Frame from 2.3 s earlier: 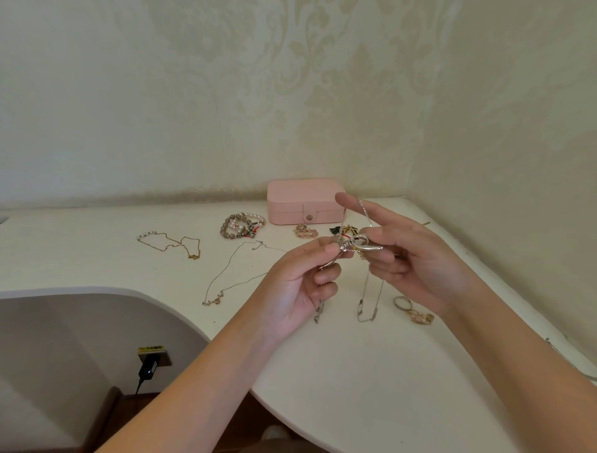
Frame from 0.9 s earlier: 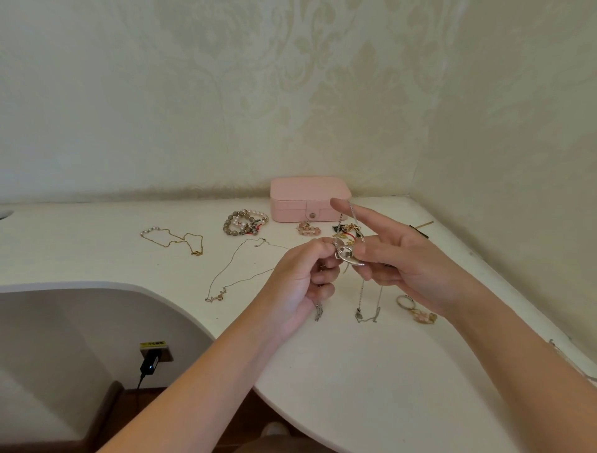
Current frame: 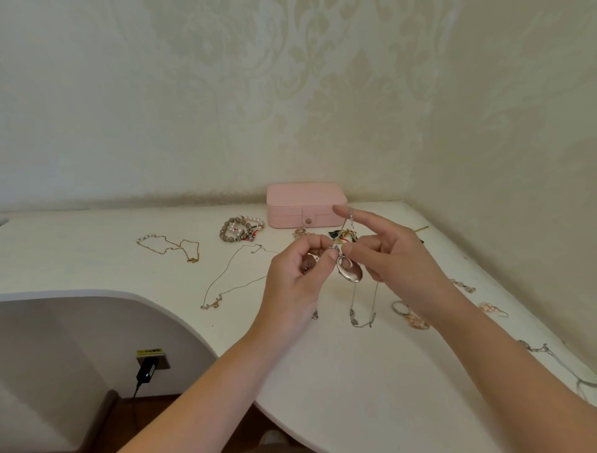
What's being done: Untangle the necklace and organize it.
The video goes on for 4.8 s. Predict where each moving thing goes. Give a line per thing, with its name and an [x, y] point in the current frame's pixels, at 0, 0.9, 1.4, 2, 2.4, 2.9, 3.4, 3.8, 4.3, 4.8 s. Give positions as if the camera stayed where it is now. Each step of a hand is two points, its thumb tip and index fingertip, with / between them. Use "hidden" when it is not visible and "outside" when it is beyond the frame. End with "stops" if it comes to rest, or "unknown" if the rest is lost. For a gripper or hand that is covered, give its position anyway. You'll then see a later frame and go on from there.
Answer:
silver necklace with oval pendant: [343, 262] [341, 264] [337, 261] [345, 255] [350, 271] [346, 265] [340, 268] [354, 269] [344, 253] [340, 253]
left hand: [336, 248]/[340, 251] [340, 253]/[341, 251] [339, 251]/[340, 258] [344, 269]/[343, 269] [346, 263]/[349, 269] [348, 254]/[349, 271] [339, 244]/[352, 262] [353, 281]/[361, 266] [363, 269]/[358, 262] [350, 264]/[344, 265]
right hand: [343, 245]/[332, 206] [346, 254]/[338, 206] [342, 253]/[325, 215] [346, 263]/[332, 232] [351, 258]/[344, 233] [352, 247]/[339, 241] [351, 246]/[354, 254] [363, 236]/[355, 247] [354, 244]/[343, 255] [326, 266]/[334, 257]

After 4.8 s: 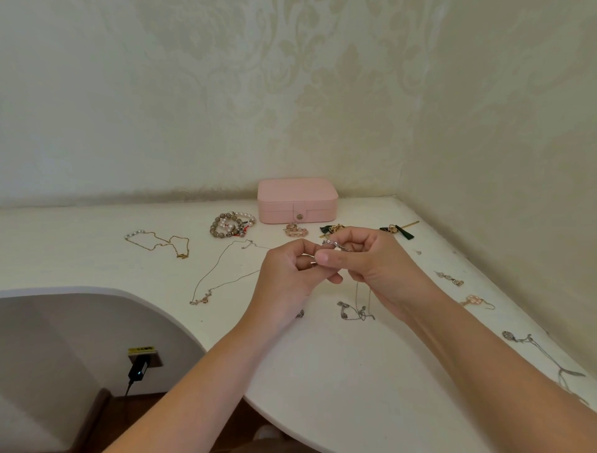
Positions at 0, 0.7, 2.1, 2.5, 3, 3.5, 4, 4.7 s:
silver necklace with oval pendant: [328, 247] [331, 250] [341, 249] [343, 250] [337, 249] [333, 250] [323, 231] [309, 248]
left hand: [339, 258]/[333, 259] [332, 245]/[329, 259] [322, 242]/[314, 271] [319, 242]/[301, 286] [315, 240]/[322, 304] [297, 226]/[359, 288] [252, 217]/[314, 236] [230, 206]/[284, 218]
right hand: [314, 260]/[323, 250] [333, 235]/[323, 239] [363, 205]/[357, 228] [339, 240]/[369, 230] [350, 230]/[377, 239] [342, 228]/[372, 238] [348, 231]/[377, 241] [340, 257]/[368, 258]

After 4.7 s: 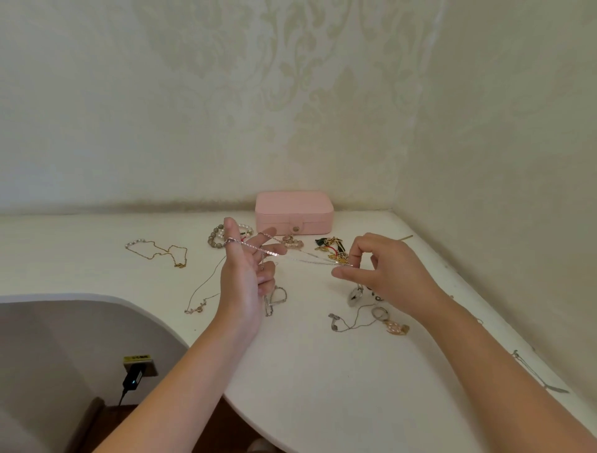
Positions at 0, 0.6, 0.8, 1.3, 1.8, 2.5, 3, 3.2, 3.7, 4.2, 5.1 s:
silver necklace with oval pendant: [303, 261] [291, 287] [291, 289] [289, 292] [295, 309] [282, 304] stops
thin silver necklace with small charm: [355, 318] [354, 316] [340, 319] [347, 317] [364, 303] [367, 292] [333, 283] [325, 263] [316, 259] [232, 282] [324, 267]
left hand: [226, 219]/[279, 231] [306, 190]/[307, 210] [309, 182]/[310, 197] [294, 217]/[297, 234] [315, 280]/[320, 258] [350, 232]/[359, 244] [287, 196]/[299, 207] [268, 196]/[284, 203] [251, 210]/[270, 211] [281, 174]/[291, 210] [268, 175]/[276, 185]
right hand: [332, 270]/[358, 271] [340, 270]/[346, 276] [316, 299]/[307, 294] [341, 278]/[339, 283] [403, 228]/[384, 207] [391, 253]/[386, 219] [379, 268]/[354, 237] [375, 253]/[360, 235] [419, 252]/[382, 233] [261, 245]/[241, 233] [395, 317]/[384, 315]

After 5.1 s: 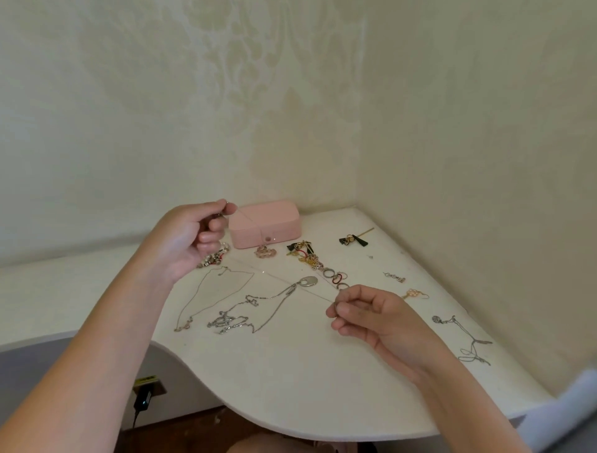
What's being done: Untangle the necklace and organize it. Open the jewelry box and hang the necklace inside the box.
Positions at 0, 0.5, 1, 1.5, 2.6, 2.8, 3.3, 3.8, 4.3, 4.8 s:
thin silver necklace with small charm: [285, 274] [304, 286] [322, 330] [307, 343] [284, 341] stops
pink jewelry box: [265, 223] [265, 223] [265, 223] [265, 223] [265, 223] [265, 223] [266, 224] [268, 229] [288, 200] [273, 213]
left hand: [225, 204]/[232, 213] [274, 217]/[238, 247] [287, 325]/[262, 340] [276, 366]/[274, 370] [196, 247]/[206, 236] [227, 231]/[229, 211] [264, 237]/[262, 204] [259, 250]/[262, 209] [274, 220]/[292, 204] [272, 225]/[280, 193]
right hand: [340, 307]/[333, 307] [363, 331]/[357, 326] [384, 336]/[367, 334] [373, 352]/[356, 337] [264, 266]/[246, 268] [275, 268]/[254, 275] [287, 274]/[268, 285] [348, 232]/[326, 233] [287, 200]/[297, 199] [265, 210]/[299, 188]

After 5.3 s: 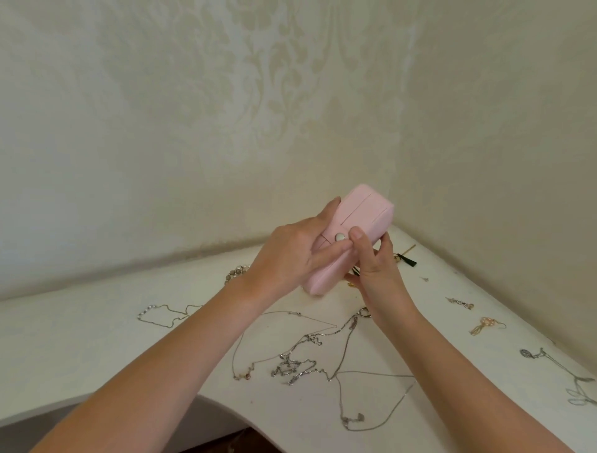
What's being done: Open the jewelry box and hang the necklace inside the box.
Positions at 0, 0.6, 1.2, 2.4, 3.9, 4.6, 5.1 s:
pink jewelry box: [347, 238] [356, 245] [331, 238] [261, 212] [307, 242] [298, 241] [300, 241]
gold jewelry bunch with green tassel: [355, 276] hidden hidden [351, 273] hidden [387, 275] [387, 275]
left hand: [349, 237]/[338, 193] [340, 232]/[332, 212] [267, 185]/[277, 200] [238, 198]/[241, 193] [269, 213]/[281, 217] stops
right hand: [349, 230]/[358, 220] [354, 231]/[357, 228] [384, 215]/[344, 214] [306, 287]/[293, 277] [364, 266]/[361, 274] [328, 197]/[320, 183] [303, 190]/[301, 189]

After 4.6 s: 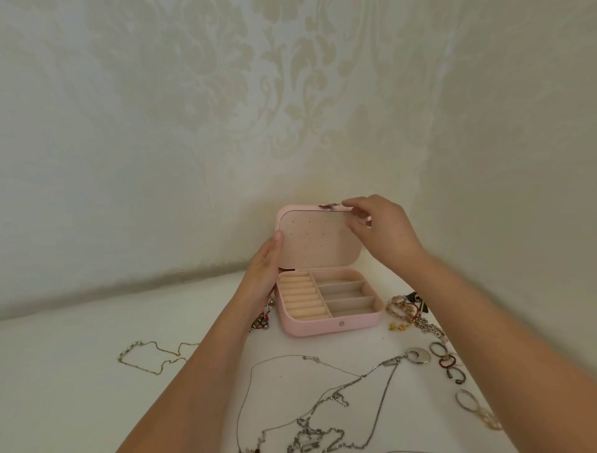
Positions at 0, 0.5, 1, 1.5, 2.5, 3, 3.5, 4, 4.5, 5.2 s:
silver necklace with oval pendant: [353, 403] [353, 403] [353, 403] [353, 403] [352, 405] [395, 366] [446, 263] [457, 246] [379, 219] [314, 263]
pink jewelry box: [324, 275] [325, 275] [327, 279] [324, 289] [332, 285] [398, 346] stops
left hand: [285, 229]/[295, 232] [280, 231]/[296, 233] [285, 232]/[298, 236] [280, 232]/[301, 241] [298, 254]/[279, 220] [413, 310]/[427, 329] [364, 314]/[378, 307] [320, 268]/[337, 272] [182, 207]/[185, 234] [200, 139]/[228, 134]
right hand: [353, 218]/[342, 201] [323, 210]/[321, 207] [333, 209]/[332, 212] [331, 244]/[335, 243] [417, 369]/[417, 356] [441, 251]/[445, 265] [548, 146]/[551, 153] [554, 142]/[562, 149] [542, 198]/[557, 197] [467, 253]/[471, 259]

